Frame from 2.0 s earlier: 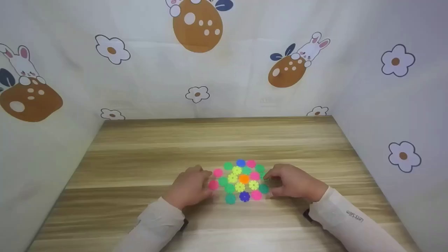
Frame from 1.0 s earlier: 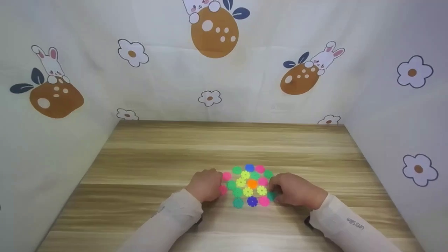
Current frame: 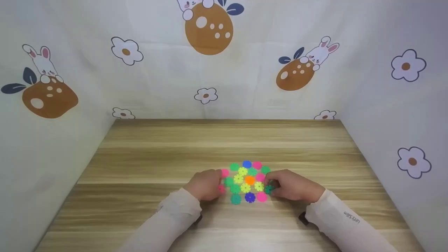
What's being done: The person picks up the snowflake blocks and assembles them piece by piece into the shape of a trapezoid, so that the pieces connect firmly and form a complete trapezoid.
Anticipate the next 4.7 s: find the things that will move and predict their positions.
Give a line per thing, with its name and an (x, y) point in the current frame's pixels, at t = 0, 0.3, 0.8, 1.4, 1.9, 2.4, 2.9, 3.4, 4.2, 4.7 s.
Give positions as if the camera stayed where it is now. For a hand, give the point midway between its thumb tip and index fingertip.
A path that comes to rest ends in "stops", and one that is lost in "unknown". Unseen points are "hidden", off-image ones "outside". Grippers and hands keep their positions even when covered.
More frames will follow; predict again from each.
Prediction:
pink snowflake block: (222, 189) (223, 188) (233, 185) (239, 184) (241, 186) (244, 188) (244, 188) (238, 181) stops
dark green snowflake block: (269, 189) (265, 186) (254, 185) (252, 185) (252, 187) (253, 188) (252, 189) (246, 181) stops
left hand: (218, 189) (221, 188) (229, 186) (235, 185) (237, 186) (239, 189) (240, 189) (234, 182) stops
right hand: (266, 193) (261, 189) (251, 188) (249, 190) (250, 190) (249, 192) (250, 193) (257, 177) (268, 180) (268, 186)

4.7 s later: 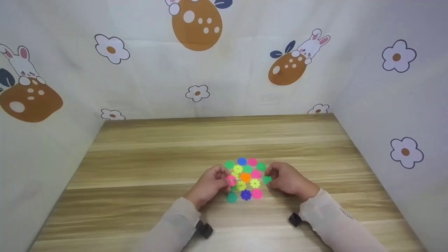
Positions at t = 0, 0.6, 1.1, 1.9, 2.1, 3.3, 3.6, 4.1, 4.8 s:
green snowflake block: (267, 180) (256, 181) (249, 182) (248, 184) (247, 184) stops
right hand: (264, 183) (253, 182) (248, 184) (247, 184) (248, 184) (246, 184) (247, 181) (253, 197) (257, 197)

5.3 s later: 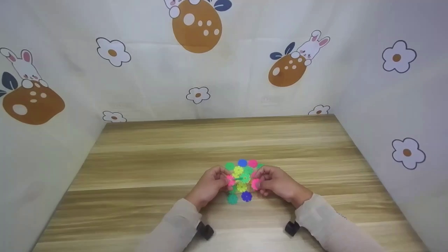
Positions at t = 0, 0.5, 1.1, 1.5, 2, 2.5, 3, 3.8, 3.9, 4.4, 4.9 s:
pink snowflake block: (255, 184) (256, 178) (255, 179) (254, 179) (253, 181) (253, 178) stops
green snowflake block: (260, 166) (260, 166) (260, 166) (260, 166) (260, 166) (260, 166) (260, 166) (266, 179) (266, 178) (260, 174) (260, 175)
right hand: (253, 185) (253, 181) (251, 181) (251, 180) (251, 183) (254, 175) (261, 171) (264, 183) (264, 182) (258, 175) (258, 175)

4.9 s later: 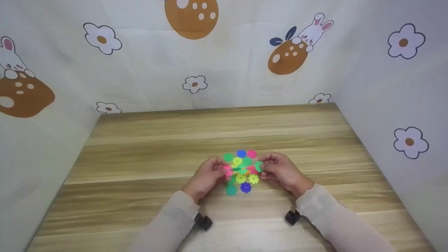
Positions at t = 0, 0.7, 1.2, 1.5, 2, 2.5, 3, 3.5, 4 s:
pink snowflake block: (227, 170) (228, 171) (228, 172) (229, 172) hidden hidden hidden (217, 188) (216, 189)
green snowflake block: (242, 169) (242, 169) (242, 170) (243, 170) (237, 172) (230, 173) (228, 173) (225, 171) (224, 170)
pink snowflake block: (251, 169) (250, 169) (250, 170) (251, 170) (245, 169) (238, 171) (234, 170) (230, 167) (229, 167)
green snowflake block: (259, 167) (260, 167) (258, 168) (257, 169) (253, 167) (244, 166) (240, 164) (235, 162) (233, 161)
left hand: (224, 171) (224, 170) (225, 172) (225, 173) (228, 172) (233, 171) (232, 168) (229, 165) (228, 163)
right hand: (257, 166) (258, 167) (256, 169) (255, 169) (253, 167) (247, 168) (246, 162) (253, 158) (255, 161)

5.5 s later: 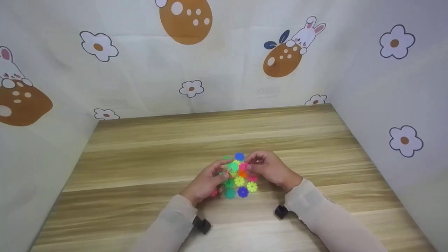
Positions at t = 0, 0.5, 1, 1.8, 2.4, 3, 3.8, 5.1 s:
pink snowflake block: (252, 178) (252, 178) (252, 178) (252, 178) (252, 178) (253, 174) (250, 168) (249, 169)
right hand: (243, 168) (243, 172) (242, 173) (242, 174) (251, 180) (250, 174) (247, 168) (248, 165)

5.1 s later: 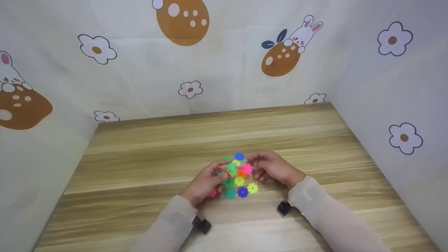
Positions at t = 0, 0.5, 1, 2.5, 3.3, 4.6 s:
green snowflake block: (245, 162) (253, 166) (255, 174) (253, 166) stops
right hand: (248, 165) (251, 169) (254, 177) (253, 170) stops

